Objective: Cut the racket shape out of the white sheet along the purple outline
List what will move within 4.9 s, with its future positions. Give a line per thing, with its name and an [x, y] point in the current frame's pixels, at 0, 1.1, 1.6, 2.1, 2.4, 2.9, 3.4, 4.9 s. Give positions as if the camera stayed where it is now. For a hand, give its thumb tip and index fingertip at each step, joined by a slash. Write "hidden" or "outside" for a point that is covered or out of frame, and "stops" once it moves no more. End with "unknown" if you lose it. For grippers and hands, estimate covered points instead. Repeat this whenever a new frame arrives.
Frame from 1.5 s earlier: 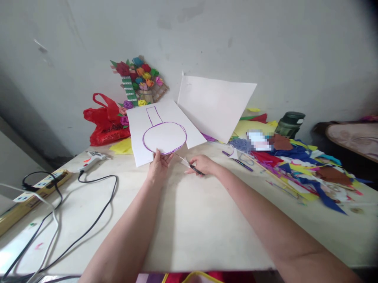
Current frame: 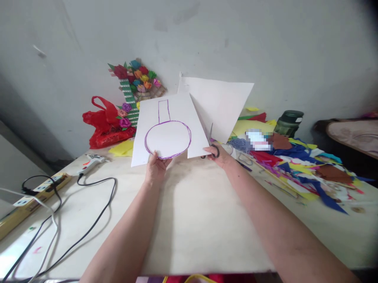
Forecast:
white sheet with purple racket outline: [166, 127] [156, 123] [155, 123] [159, 126] [163, 128] [163, 130] stops
black-handled scissors: [211, 144] [195, 153] [201, 154] [201, 157] [200, 158] [199, 159] [199, 160] [195, 162]
right hand: [205, 149]/[203, 148] [188, 159]/[192, 154] [196, 156]/[199, 158] [198, 163]/[202, 165] [198, 165]/[201, 166] [197, 166]/[202, 167] [197, 169]/[200, 167] [192, 169]/[197, 168]

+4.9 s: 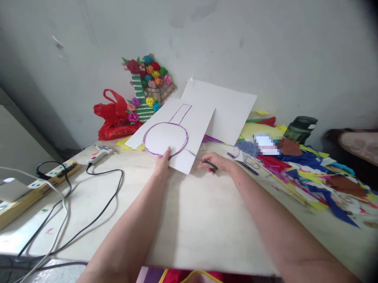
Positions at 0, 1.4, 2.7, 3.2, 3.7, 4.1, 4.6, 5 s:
right hand: [198, 168]/[203, 167] [196, 167]/[202, 167] [192, 163]/[201, 167] [191, 164]/[201, 166] [191, 162]/[198, 166] [190, 164]/[198, 166] [189, 163]/[197, 165] [198, 171]/[204, 169]

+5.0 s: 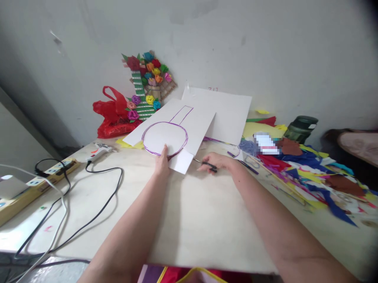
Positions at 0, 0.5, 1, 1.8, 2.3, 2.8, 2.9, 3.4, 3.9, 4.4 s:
white sheet with purple racket outline: [172, 128] [171, 128] [163, 129] [167, 128] [171, 129] [169, 124] [170, 122] [178, 120] [179, 122] [173, 122]
black-handled scissors: [202, 162] [213, 165] [201, 164] [208, 150] [236, 157] [232, 145] [228, 150] [216, 156] [207, 156] [202, 157]
larger white paper offcut: hidden hidden hidden [190, 138] [221, 145] [225, 149] stops
left hand: [167, 146]/[167, 147] [164, 145]/[166, 146] [157, 145]/[161, 147] [163, 146]/[174, 146] [173, 148]/[177, 147] [170, 149]/[168, 142] [170, 149]/[167, 142] [169, 148]/[168, 142] [168, 147]/[167, 142] [162, 145]/[164, 142]
right hand: [198, 170]/[204, 168] [211, 173]/[213, 171] [198, 173]/[201, 172] [204, 158]/[207, 158] [223, 157]/[235, 160] [224, 151]/[236, 153] [219, 153]/[227, 154] [212, 162]/[217, 163] [202, 159]/[206, 164] [198, 162]/[204, 163]

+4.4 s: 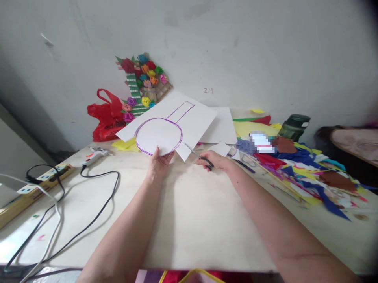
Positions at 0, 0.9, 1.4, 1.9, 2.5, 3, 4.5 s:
white sheet with purple racket outline: [169, 123] [165, 123] [169, 122] [168, 125] [169, 130] stops
left hand: [159, 147]/[161, 144] [164, 149]/[164, 146] [167, 149]/[168, 147] [166, 150]/[167, 147] [176, 154]/[174, 148] [180, 156]/[179, 151] [180, 156]/[179, 152]
right hand: [195, 163]/[201, 164] [189, 163]/[198, 166] [191, 160]/[195, 154] [190, 163]/[194, 151] [187, 164]/[193, 151] unknown

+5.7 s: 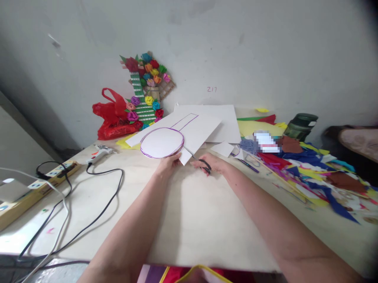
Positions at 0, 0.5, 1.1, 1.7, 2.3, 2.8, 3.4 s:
white sheet with purple racket outline: [173, 130] [173, 131] [177, 131] [178, 132] [179, 131] [179, 130] [183, 131]
black-handled scissors: [197, 160] [198, 160] [197, 158] [198, 160] [197, 160] [197, 160] [209, 160]
right hand: [189, 163]/[196, 168] [193, 157]/[197, 167] [190, 159]/[196, 167] [191, 156]/[197, 166] [189, 161]/[196, 165] [190, 161]/[196, 167] [207, 166]/[215, 168]

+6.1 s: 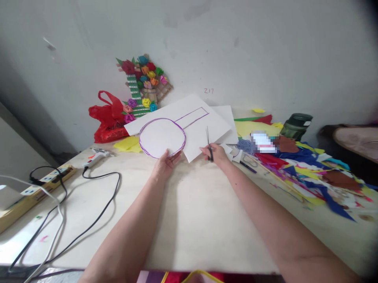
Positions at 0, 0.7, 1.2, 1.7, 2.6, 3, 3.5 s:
white sheet with purple racket outline: [177, 127] [179, 129] [177, 130] [180, 136] [181, 124] [182, 119] [180, 124]
black-handled scissors: [209, 146] [215, 145] [230, 144] [234, 141] [224, 145] [219, 146] [217, 151]
left hand: [169, 150]/[172, 147] [169, 151]/[170, 146] [160, 149]/[163, 145] [152, 149]/[157, 145] [166, 146]/[176, 147] [179, 151]/[178, 146] [170, 149]/[170, 146]
right hand: [201, 147]/[205, 150] [207, 146]/[210, 146] [221, 139]/[226, 143] [225, 143]/[231, 141] unknown

